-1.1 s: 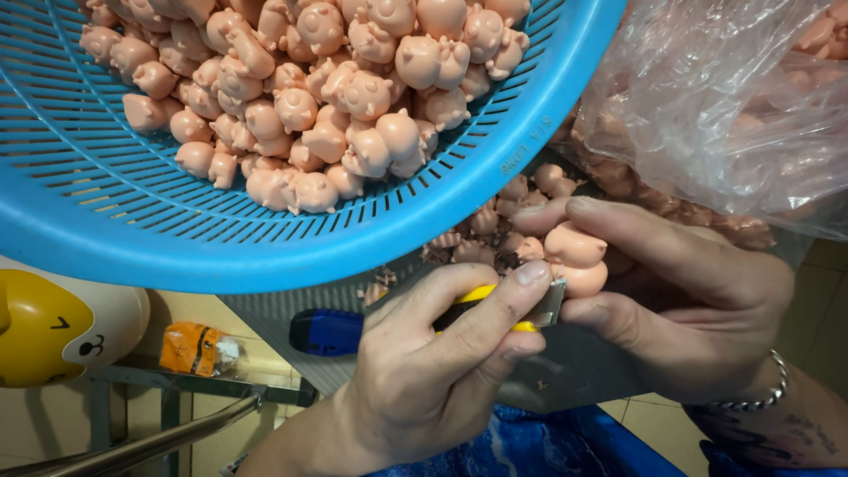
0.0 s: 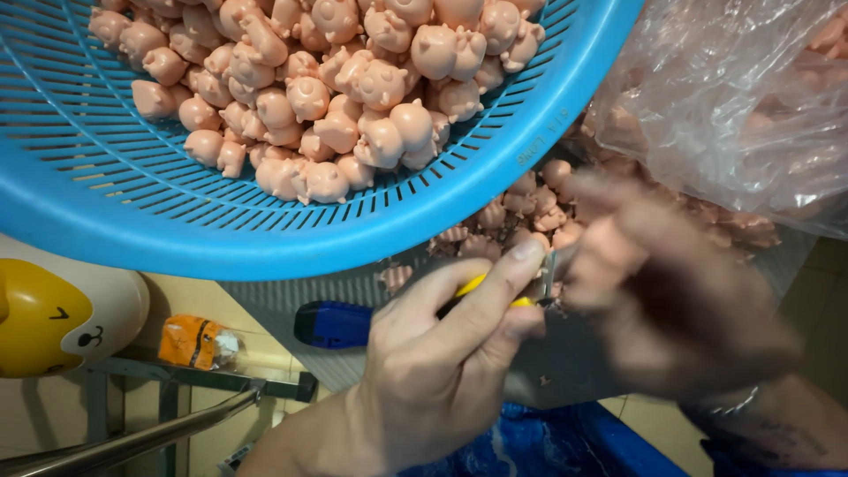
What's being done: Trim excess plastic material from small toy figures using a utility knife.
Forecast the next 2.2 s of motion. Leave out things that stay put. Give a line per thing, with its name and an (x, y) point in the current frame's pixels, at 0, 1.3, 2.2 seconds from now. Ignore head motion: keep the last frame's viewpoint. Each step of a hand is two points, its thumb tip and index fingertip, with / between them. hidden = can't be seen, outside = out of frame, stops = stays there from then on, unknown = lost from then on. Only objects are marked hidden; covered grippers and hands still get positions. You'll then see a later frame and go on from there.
yellow utility knife: (501, 289) (493, 317) (524, 318)
small pink plastic toy figure: (599, 254) (579, 259) (601, 259)
left hand: (533, 306)/(528, 245) (526, 346)/(514, 283) (557, 351)/(555, 292)
right hand: (622, 242)/(597, 192) (595, 293)/(567, 219) (613, 294)/(604, 229)

